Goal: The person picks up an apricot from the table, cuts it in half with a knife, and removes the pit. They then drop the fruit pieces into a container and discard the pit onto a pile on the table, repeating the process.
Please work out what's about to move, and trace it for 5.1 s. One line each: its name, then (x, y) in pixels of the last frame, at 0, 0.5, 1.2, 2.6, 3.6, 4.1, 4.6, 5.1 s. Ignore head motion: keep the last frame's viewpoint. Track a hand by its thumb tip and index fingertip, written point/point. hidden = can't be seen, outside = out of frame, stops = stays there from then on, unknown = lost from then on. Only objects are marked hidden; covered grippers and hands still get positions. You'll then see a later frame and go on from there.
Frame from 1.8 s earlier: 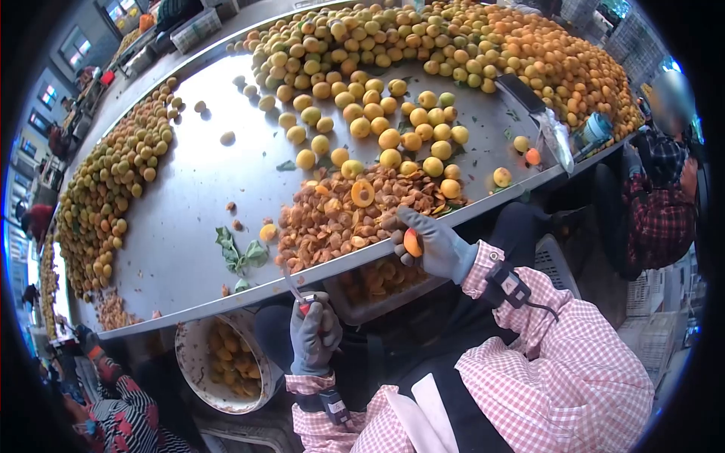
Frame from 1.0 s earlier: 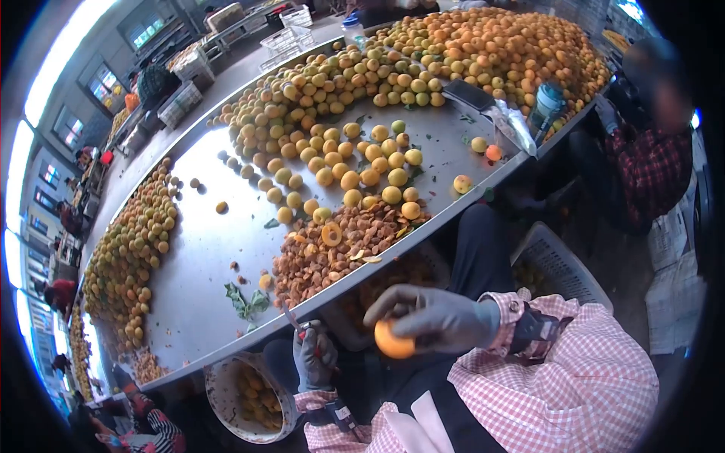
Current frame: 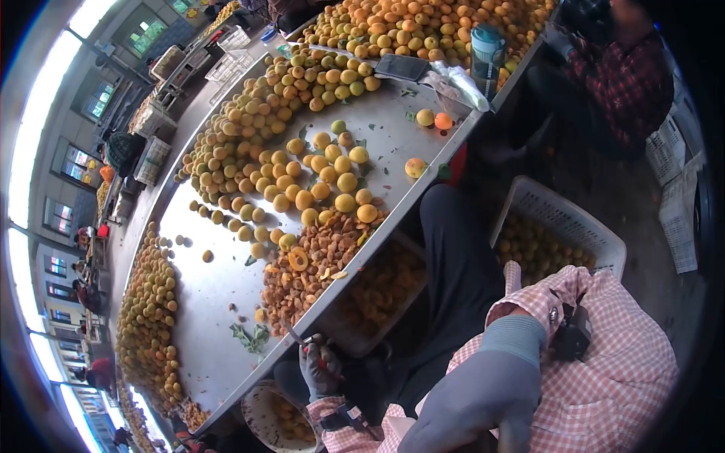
red-handled curved knife: (300, 341) (303, 343) (302, 343) (308, 343) (322, 343) (327, 337) (336, 330) (338, 330)
orange apricot half: hidden hidden (385, 317) (392, 261) (414, 191) (433, 131) (429, 141) (426, 141)
left hand: (309, 343)/(318, 338) (310, 344)/(319, 338) (311, 345)/(319, 339) (316, 346)/(323, 339) (330, 345)/(337, 337) (336, 340)/(343, 334) (344, 332)/(350, 329) (346, 331)/(351, 327)
right hand: outside outside (399, 326)/(365, 308) (389, 291)/(376, 248) (410, 207)/(408, 183) (434, 142)/(435, 120) (431, 145)/(431, 129) (426, 160)/(431, 152)

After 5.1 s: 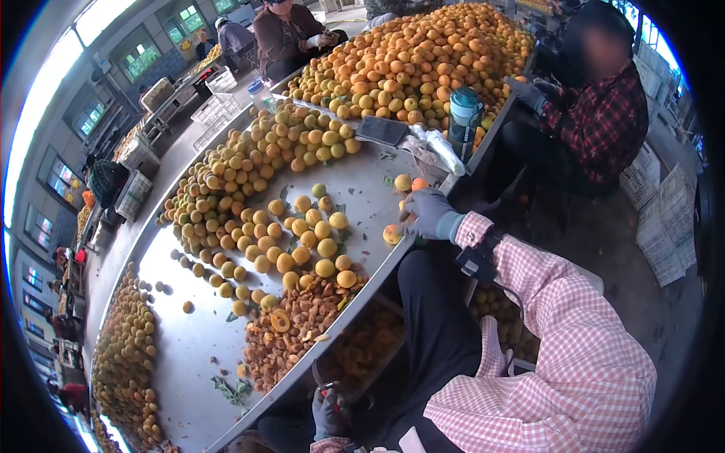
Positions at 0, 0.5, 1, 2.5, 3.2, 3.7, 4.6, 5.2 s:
red-handled curved knife: (322, 387) (321, 390) (324, 390) (336, 386) (322, 388) outside (296, 428) (262, 393)
small yellow apricot: (325, 204) (325, 204) (325, 204) (322, 204) (348, 307) (279, 447) hidden hidden
left hand: (329, 389)/(334, 385) (329, 391)/(334, 386) (331, 392)/(335, 386) (345, 389)/(344, 382) (329, 395)/(335, 386) outside (290, 432)/(303, 419) (255, 395)/(266, 384)
right hand: (404, 228)/(408, 220) (438, 226)/(440, 226) (450, 254)/(450, 248) (323, 209)/(321, 197) (339, 298)/(336, 309) outside/(273, 444) (365, 390)/(365, 392) (278, 325)/(269, 313)

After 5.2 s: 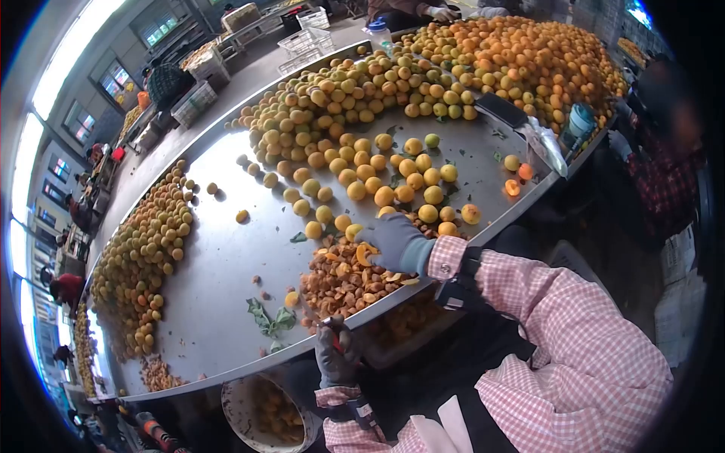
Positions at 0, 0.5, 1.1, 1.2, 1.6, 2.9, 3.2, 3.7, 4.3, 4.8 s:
red-handled curved knife: (327, 330) (332, 322) (349, 317) (351, 318) (359, 313) (465, 345) (455, 356) (446, 351) (448, 362) (444, 368)
yellow-orange apricot: (384, 196) (384, 196) (388, 203) (395, 204) (391, 198) (472, 335) (466, 345) (461, 343) (464, 357) (453, 360)
left hand: (319, 330)/(336, 320) (339, 329)/(349, 320) (357, 317)/(362, 311) (358, 318)/(362, 312) (368, 320)/(373, 311) (467, 364)/(457, 354) (458, 365)/(447, 354) (436, 363)/(432, 350) (451, 373)/(441, 362) (457, 385)/(443, 370)
right hand: (374, 256)/(366, 241) (368, 214)/(361, 205) (391, 202)/(380, 182) (383, 194)/(373, 174) (391, 201)/(382, 183) (487, 357)/(479, 329) (477, 371)/(467, 345) (465, 367)/(458, 343) (464, 377)/(465, 352) (455, 375)/(455, 351)

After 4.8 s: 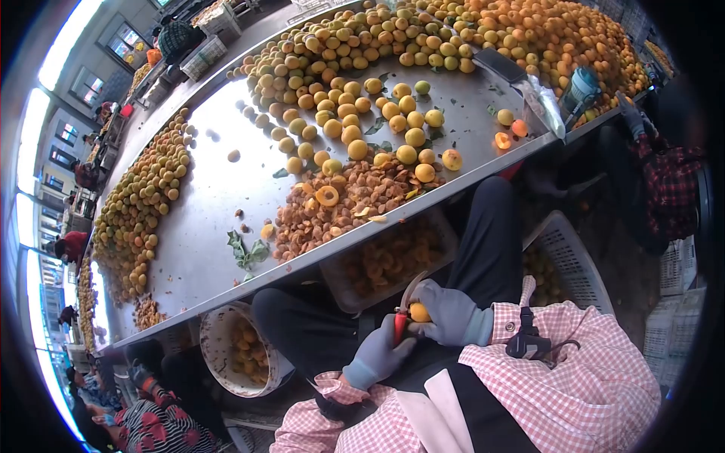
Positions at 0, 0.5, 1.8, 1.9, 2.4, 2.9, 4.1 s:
red-handled curved knife: (402, 316) (388, 303) (397, 327) (397, 328) (398, 314) (401, 305) (388, 301)
yellow-orange apricot: (419, 313) (412, 301) (431, 293) (431, 293) (423, 286) (421, 277) (396, 278)
left hand: (414, 338)/(402, 319) (402, 319)/(399, 305) (412, 330)/(394, 318) (412, 328)/(394, 316) (412, 319)/(398, 309) (415, 310)/(407, 299) (402, 303)/(390, 294)
right hand: (410, 324)/(413, 298) (402, 317)/(403, 293) (427, 322)/(417, 287) (426, 319)/(418, 286) (417, 309)/(407, 274) (425, 287)/(402, 264) (407, 287)/(383, 262)

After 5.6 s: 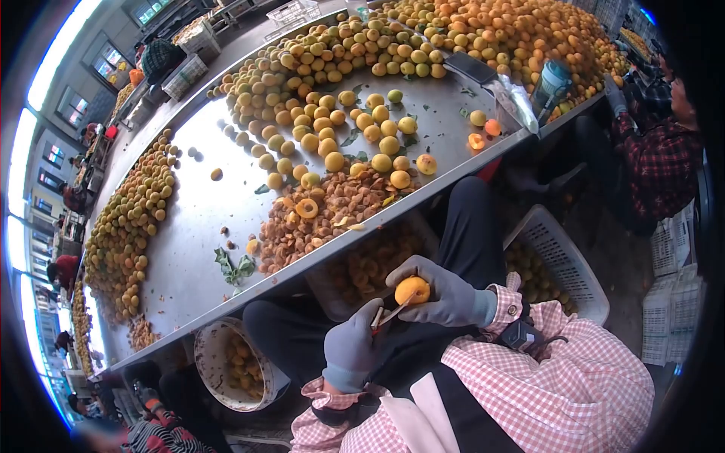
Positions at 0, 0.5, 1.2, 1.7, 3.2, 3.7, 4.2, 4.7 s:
red-handled curved knife: (379, 322) (383, 329) (380, 319) (364, 324) (340, 258) (307, 279) (307, 292) (304, 295)
yellow-orange apricot: (412, 292) (413, 303) (399, 299) (395, 269) (394, 247) (390, 307) (388, 321) (387, 321)
left hand: (385, 321)/(378, 300) (391, 333)/(383, 309) (404, 324)/(384, 304) (383, 321)/(374, 307) (347, 250)/(358, 235) (328, 273)/(330, 244) (293, 269)/(304, 247) (292, 276)/(307, 249)
right hand: (400, 317)/(395, 284) (403, 326)/(392, 303) (393, 322)/(383, 287) (408, 261)/(383, 265) (383, 238)/(378, 234) (383, 296)/(369, 305) (372, 305)/(365, 313) (379, 322)/(372, 317)

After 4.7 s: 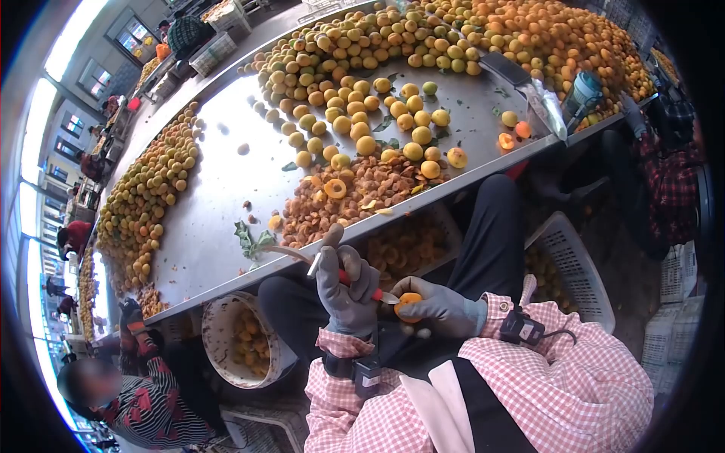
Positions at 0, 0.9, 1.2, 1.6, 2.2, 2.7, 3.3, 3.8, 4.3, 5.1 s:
red-handled curved knife: (331, 272) (337, 286) (340, 284) (329, 293) (330, 308) (326, 297) (325, 308) (324, 302) (319, 316) (328, 307)
left hand: (321, 252)/(338, 226) (326, 277)/(351, 262) (332, 275)/(359, 272) (315, 289)/(349, 283) (339, 320)/(367, 298) (311, 297)/(347, 286) (329, 318)/(359, 296) (317, 311)/(352, 293) (309, 326)/(347, 304) (320, 311)/(354, 297)
right hand: (402, 306)/(394, 301) (401, 327)/(395, 306) (399, 331)/(394, 312) (397, 335)/(391, 310) (398, 332)/(392, 306) (399, 329)/(394, 303) (398, 324)/(393, 300) (401, 329)/(395, 304) stops

